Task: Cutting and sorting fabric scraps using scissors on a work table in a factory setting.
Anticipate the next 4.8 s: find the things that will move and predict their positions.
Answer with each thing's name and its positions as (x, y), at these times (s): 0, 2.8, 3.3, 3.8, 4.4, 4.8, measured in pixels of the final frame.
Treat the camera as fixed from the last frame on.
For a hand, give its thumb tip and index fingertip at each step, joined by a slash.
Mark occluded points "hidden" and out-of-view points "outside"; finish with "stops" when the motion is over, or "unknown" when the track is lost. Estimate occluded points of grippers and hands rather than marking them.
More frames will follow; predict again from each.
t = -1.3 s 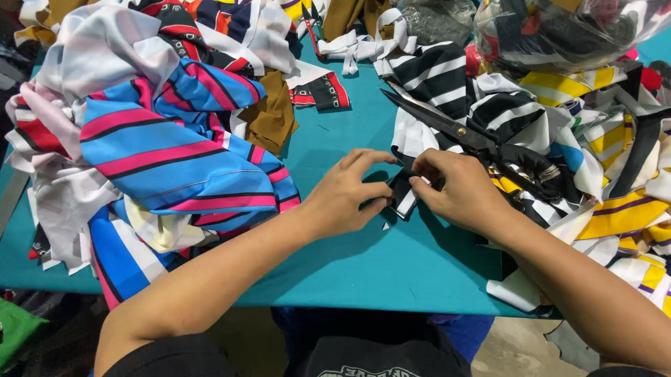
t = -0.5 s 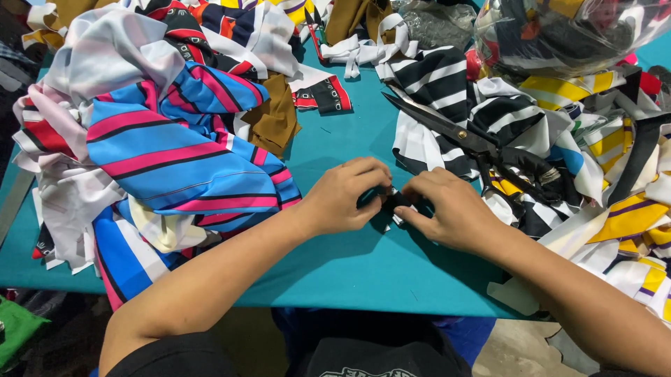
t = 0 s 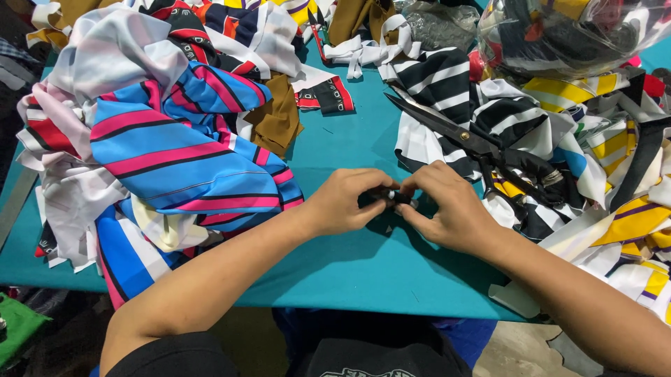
large black tailor scissors: (470, 138) (470, 138) (470, 138) (479, 135) (535, 101) (523, 105)
black-and-white striped fabric: (442, 99) (442, 99) (442, 99) (442, 99) (442, 99) (457, 116)
left hand: (386, 199)/(396, 188) (506, 145)/(508, 144) (506, 147)/(506, 144) (500, 112)/(500, 107) (541, 198)/(512, 191) (449, 148)/(450, 122)

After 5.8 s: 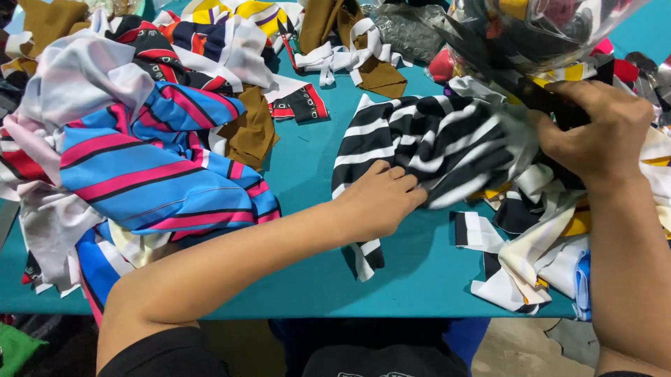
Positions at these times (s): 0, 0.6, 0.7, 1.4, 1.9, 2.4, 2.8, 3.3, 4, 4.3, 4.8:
large black tailor scissors: (526, 88) (489, 110) (501, 115) stops
black-and-white striped fabric: (419, 152) (386, 221) (387, 222) (394, 159) (413, 202) (419, 188) (417, 156) (413, 154) (419, 135) (398, 118) (393, 114)
left hand: (394, 206)/(407, 209) (350, 179)/(349, 169) (357, 159)/(356, 158) (347, 136)/(325, 105) (373, 174)/(366, 138) (347, 98)/(357, 90) (334, 87)/(328, 79) (329, 106)/(345, 86) (375, 169)/(384, 142) (347, 118)/(337, 93) (380, 197)/(380, 190)
right hand: (531, 111)/(555, 86) (487, 136)/(487, 114) (466, 161)/(463, 138) (492, 129)/(494, 124) (444, 172)/(434, 147) (457, 141)/(458, 122) (455, 140)/(463, 111) (479, 139)/(453, 127) (475, 127)/(470, 142) (432, 184)/(432, 148) (424, 192)/(417, 182)

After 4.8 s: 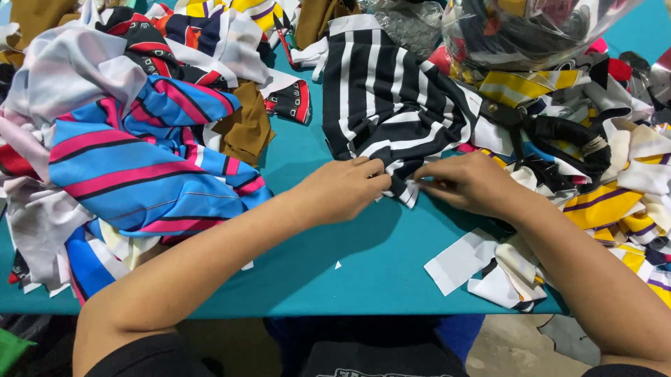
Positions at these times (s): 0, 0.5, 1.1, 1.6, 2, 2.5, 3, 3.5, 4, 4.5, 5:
large black tailor scissors: (498, 111) (498, 111) (498, 111) (498, 111) (498, 111) (498, 111) (497, 111) (514, 97) (412, 142) (366, 140) (360, 138)
black-and-white striped fabric: (392, 110) (392, 141) (392, 158) (390, 131) (401, 126) (387, 127) (391, 118) (382, 115) stops
left hand: (378, 194)/(378, 187) (380, 268)/(375, 265) (401, 84)/(409, 56) unknown
right hand: (422, 189)/(415, 179) (473, 142)/(473, 132) (452, 167)/(456, 140) (455, 172)/(452, 153) (474, 139)/(473, 122) (447, 148)/(441, 132) (488, 122)/(505, 91) (506, 113)/(529, 87) (437, 154)/(436, 133) (430, 195)/(439, 196) (491, 141)/(484, 120)

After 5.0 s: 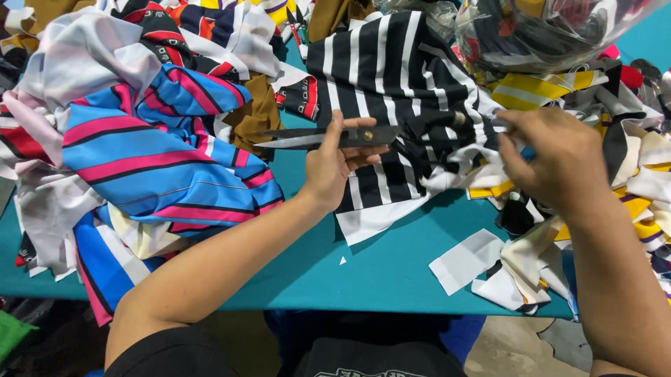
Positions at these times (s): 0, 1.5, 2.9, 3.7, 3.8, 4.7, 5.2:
large black tailor scissors: (372, 135) (491, 110) (490, 107) (446, 100) (443, 101) (436, 103) (457, 88)
left hand: (338, 113)/(375, 124) (452, 204)/(457, 155) (445, 210)/(427, 211) (464, 197)/(484, 181) (453, 192)/(477, 184) (471, 148)/(478, 135) (474, 177)/(478, 172)
right hand: (501, 144)/(496, 122) (475, 163)/(485, 120) (466, 160)/(496, 110) (493, 165)/(480, 110) (501, 160)/(474, 110) (487, 166)/(469, 116) (466, 176)/(487, 94)

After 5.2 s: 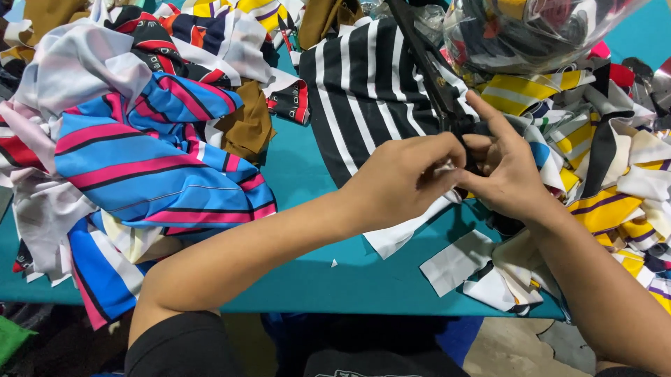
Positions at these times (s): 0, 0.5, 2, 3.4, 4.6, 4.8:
large black tailor scissors: (441, 89) (433, 91) (451, 107) (466, 101) (484, 88) (474, 89)
left hand: (456, 177)/(460, 172) (434, 177)/(452, 175) (530, 245)/(535, 199) (466, 198)/(457, 184) (389, 80)/(389, 76) (387, 51)/(383, 60)
right hand: (453, 176)/(472, 95) (462, 169)/(460, 98) (429, 181)/(438, 135) (457, 174)/(467, 112) (454, 151)/(485, 98) (452, 158)/(480, 100)

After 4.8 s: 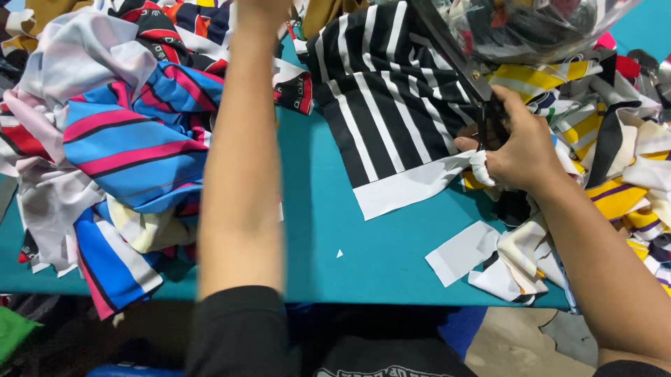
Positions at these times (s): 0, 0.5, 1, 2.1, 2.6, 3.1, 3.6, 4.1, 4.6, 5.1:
large black tailor scissors: (477, 78) (466, 78) (467, 77) (465, 79) (465, 79) (466, 83) (457, 81) (453, 92) (460, 85) (458, 77)
black-and-white striped fabric: (390, 105) (390, 105) (390, 105) (390, 105) (390, 105) (385, 102) (381, 88) (378, 92) (376, 92) (367, 85)
left hand: (389, 41)/(386, 50) (401, 29)/(391, 42) (380, 153)/(387, 156) (391, 151)/(392, 171) (404, 131)/(365, 148) (357, 137)/(344, 145) (386, 145)/(396, 118) (383, 158)/(401, 140) (386, 155)/(400, 149) (376, 146)/(385, 115)
right hand: (455, 147)/(483, 89) (450, 147)/(478, 91) (448, 146)/(483, 88) (447, 148)/(479, 91) (449, 146)/(482, 89) (450, 152)/(479, 90) (457, 142)/(476, 88) (467, 156)/(475, 99) (446, 155)/(471, 98) (453, 155)/(479, 94)

